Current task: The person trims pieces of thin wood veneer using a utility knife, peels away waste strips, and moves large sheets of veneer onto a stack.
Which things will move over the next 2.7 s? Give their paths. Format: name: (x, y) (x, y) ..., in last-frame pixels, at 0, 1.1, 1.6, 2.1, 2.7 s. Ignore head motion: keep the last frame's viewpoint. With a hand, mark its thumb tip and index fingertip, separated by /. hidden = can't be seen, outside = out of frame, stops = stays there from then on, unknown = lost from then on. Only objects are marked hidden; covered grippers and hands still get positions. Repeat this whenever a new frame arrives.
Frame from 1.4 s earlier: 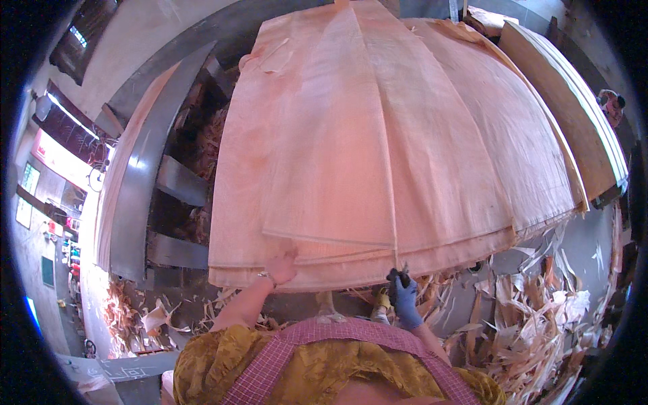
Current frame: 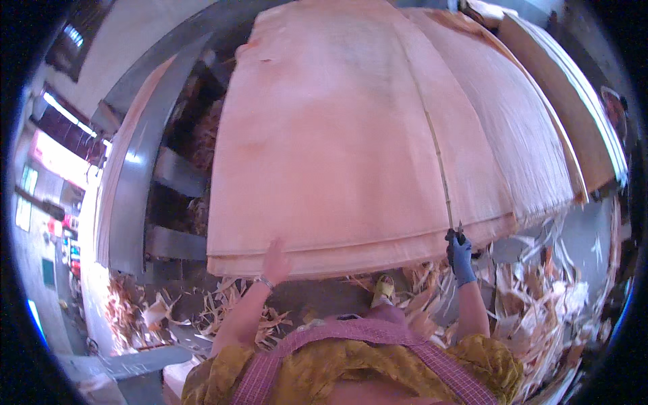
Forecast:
long thin bamboo stick: (430, 127) (217, 93) (202, 94) (220, 73) (285, 64)
left hand: (290, 259)/(281, 238) (173, 284)/(171, 272) (163, 209)/(166, 197) (184, 149)/(190, 140) (250, 65)/(250, 61)
right hand: (452, 231)/(449, 240) (242, 150)/(246, 161) (221, 156)/(224, 165) (227, 128)/(228, 134) (255, 120)/(255, 127)

